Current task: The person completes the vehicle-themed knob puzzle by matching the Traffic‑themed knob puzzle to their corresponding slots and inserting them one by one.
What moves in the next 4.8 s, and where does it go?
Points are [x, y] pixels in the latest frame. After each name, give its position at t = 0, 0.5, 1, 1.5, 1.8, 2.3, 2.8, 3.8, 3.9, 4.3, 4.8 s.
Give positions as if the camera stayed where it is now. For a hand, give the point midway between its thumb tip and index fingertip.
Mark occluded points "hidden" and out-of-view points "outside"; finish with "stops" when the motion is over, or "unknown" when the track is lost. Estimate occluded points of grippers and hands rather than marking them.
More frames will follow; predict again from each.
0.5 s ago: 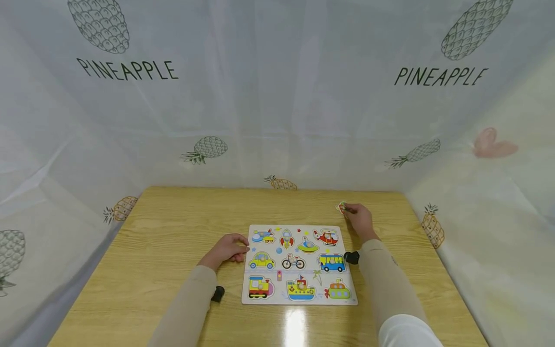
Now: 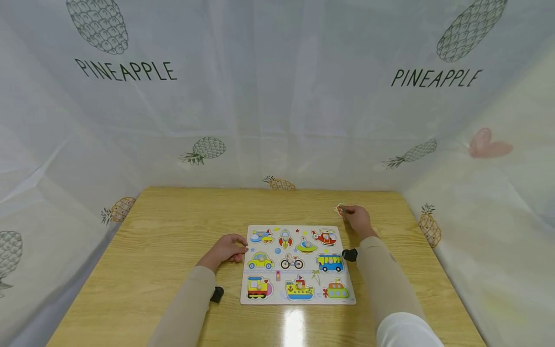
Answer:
submarine puzzle piece: [340, 210] [341, 217] [343, 222] [345, 232] [344, 234] [343, 244] [337, 260] [335, 288] stops
right hand: [346, 212] [346, 217] [347, 223] [350, 231] [350, 232] [349, 243] [345, 258] [339, 290] stops

